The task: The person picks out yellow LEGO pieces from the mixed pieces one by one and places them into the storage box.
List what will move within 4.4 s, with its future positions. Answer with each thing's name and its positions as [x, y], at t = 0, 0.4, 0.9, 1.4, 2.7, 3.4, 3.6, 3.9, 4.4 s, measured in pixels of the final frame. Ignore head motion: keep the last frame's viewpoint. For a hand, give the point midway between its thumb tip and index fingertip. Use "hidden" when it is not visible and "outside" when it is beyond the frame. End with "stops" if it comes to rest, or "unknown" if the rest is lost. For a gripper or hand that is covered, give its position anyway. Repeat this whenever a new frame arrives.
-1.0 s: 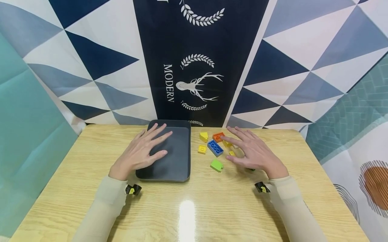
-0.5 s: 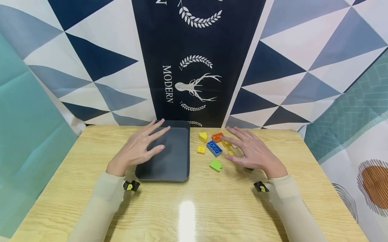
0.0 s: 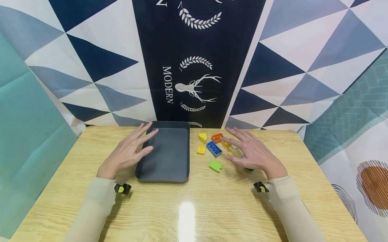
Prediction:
left hand: [161, 138] [148, 134] [146, 134] [145, 138] [151, 143] [151, 148] stops
right hand: [230, 147] [231, 147] [231, 147] [230, 147] [231, 147] [230, 147] [231, 147] [231, 148] [240, 148]

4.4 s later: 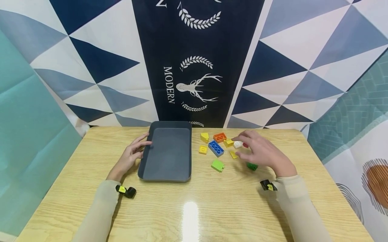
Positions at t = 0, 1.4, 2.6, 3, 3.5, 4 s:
right hand: [242, 147] [236, 159] [239, 159] stops

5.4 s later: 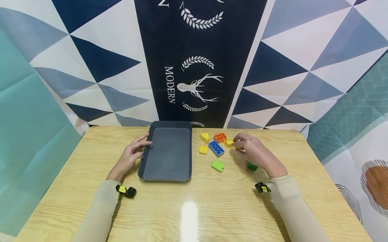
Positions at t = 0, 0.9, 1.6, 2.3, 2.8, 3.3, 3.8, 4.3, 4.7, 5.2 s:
small flat rectangular yellow LEGO piece: [239, 149] [239, 142] [240, 136] [232, 132] [227, 129] [217, 127] [208, 127] [199, 126] [191, 125] [180, 127]
right hand: [240, 150] [240, 144] [240, 139] [235, 135] [230, 133] [220, 131] [211, 131] [202, 129] [194, 129] [182, 131]

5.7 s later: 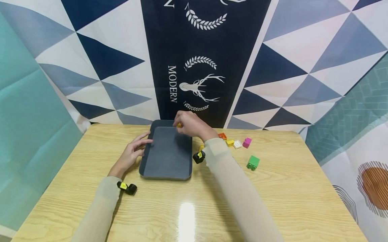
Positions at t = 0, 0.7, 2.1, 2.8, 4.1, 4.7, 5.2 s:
small flat rectangular yellow LEGO piece: [179, 125] [179, 130] [179, 141] [179, 141] hidden hidden hidden
right hand: [182, 129] [182, 132] [185, 144] [185, 145] [181, 146] stops

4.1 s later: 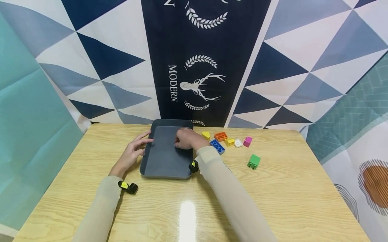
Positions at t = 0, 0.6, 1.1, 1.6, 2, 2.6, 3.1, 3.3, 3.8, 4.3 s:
right hand: [182, 145] [180, 146] [180, 145] [180, 138] [178, 134] [178, 127] [178, 126] [179, 127] [184, 127] [191, 127]

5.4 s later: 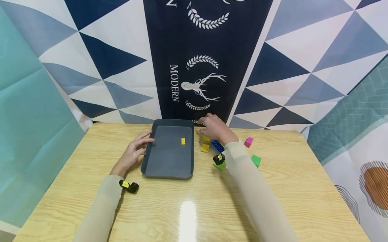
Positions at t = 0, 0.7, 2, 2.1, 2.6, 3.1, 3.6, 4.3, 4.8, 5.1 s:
right hand: [205, 127] [207, 129] [207, 137] [207, 138] stops

